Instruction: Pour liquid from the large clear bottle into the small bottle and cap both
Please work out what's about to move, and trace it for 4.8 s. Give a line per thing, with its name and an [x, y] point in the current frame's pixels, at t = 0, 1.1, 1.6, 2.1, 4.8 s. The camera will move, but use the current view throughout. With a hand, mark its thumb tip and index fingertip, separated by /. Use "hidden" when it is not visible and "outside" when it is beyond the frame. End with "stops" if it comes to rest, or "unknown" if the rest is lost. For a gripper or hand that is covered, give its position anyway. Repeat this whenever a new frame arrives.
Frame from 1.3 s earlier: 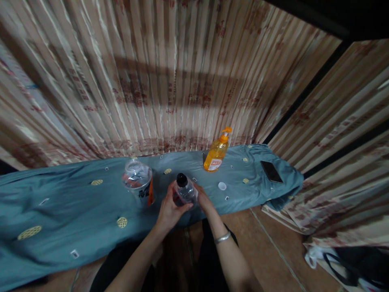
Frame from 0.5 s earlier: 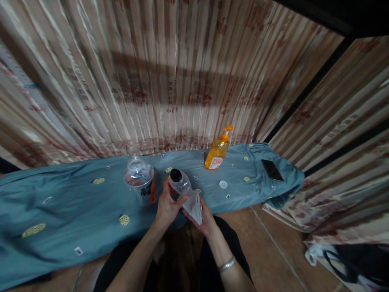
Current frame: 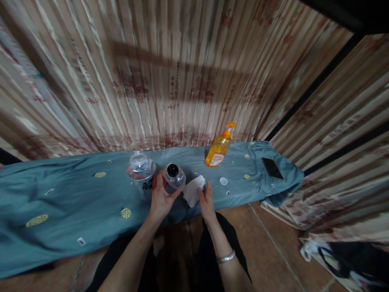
small clear bottle with black cap: [174, 178] [172, 177] [184, 177] [199, 178] [218, 171]
white tissue: [194, 190] [197, 186] [205, 187] hidden hidden
right hand: [198, 190]/[203, 180] [184, 194]/[185, 185] [182, 192]/[193, 170] [195, 193]/[192, 182] [219, 182]/[222, 181]

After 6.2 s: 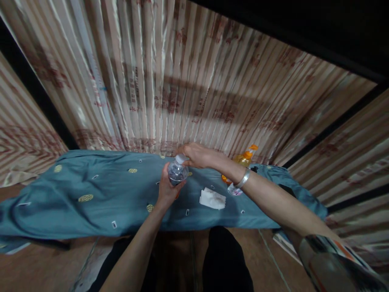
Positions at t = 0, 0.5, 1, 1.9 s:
right hand: [183, 165]/[178, 161] [186, 167]/[180, 164] [180, 167]/[176, 159] [172, 159]/[178, 156]

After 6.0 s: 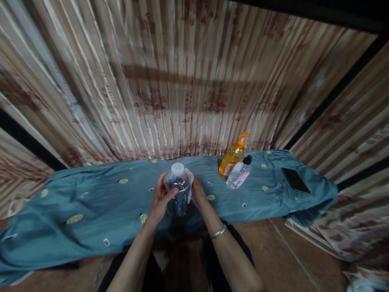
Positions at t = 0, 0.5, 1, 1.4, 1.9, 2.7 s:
white tissue: [190, 185] [182, 185] [191, 178] [180, 186] [172, 172] [178, 170]
white bottle cap: [177, 169] [176, 174] [183, 173] [174, 172] [181, 174] [184, 174]
right hand: [189, 170]/[179, 177] [183, 184]/[180, 171] [190, 170]/[179, 170] [181, 190]/[185, 174] [180, 161]/[175, 167] [184, 166]/[177, 172]

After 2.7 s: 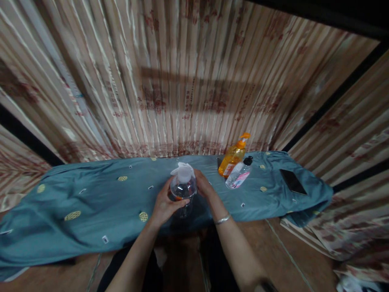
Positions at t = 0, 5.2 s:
white bottle cap: [185, 173] [177, 168]
left hand: [188, 199]/[177, 176] [187, 189]/[168, 174]

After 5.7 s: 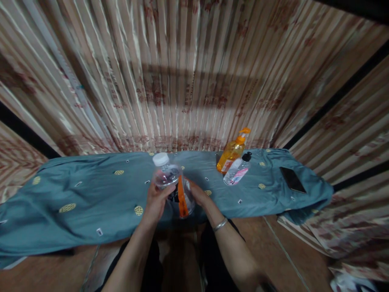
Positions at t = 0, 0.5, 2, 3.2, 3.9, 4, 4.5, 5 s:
large clear bottle with orange and black label: [174, 188] [159, 180] [183, 185] [170, 180] [175, 181] [174, 181] [174, 179] [180, 182]
white tissue: hidden [168, 204] [196, 170] [178, 179] [190, 175] [189, 173] [181, 176] [174, 161]
white bottle cap: [160, 160] [138, 156] [183, 168] [170, 166] [176, 164] [175, 164] [175, 164] [181, 166]
right hand: [180, 178]/[177, 182] [175, 184]/[165, 185] [197, 172]/[189, 169] [171, 199]/[177, 175] [187, 183]/[185, 168] [182, 186]/[188, 167] [180, 190]/[184, 169] [186, 140]/[167, 163]

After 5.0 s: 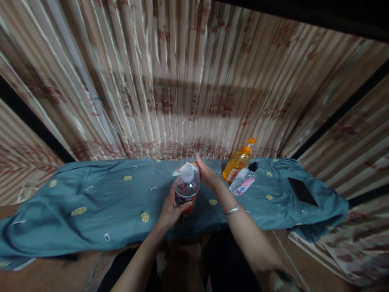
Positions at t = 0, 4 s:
white tissue: [182, 169] [197, 201]
right hand: [193, 149]/[175, 171] [194, 184]/[188, 190]

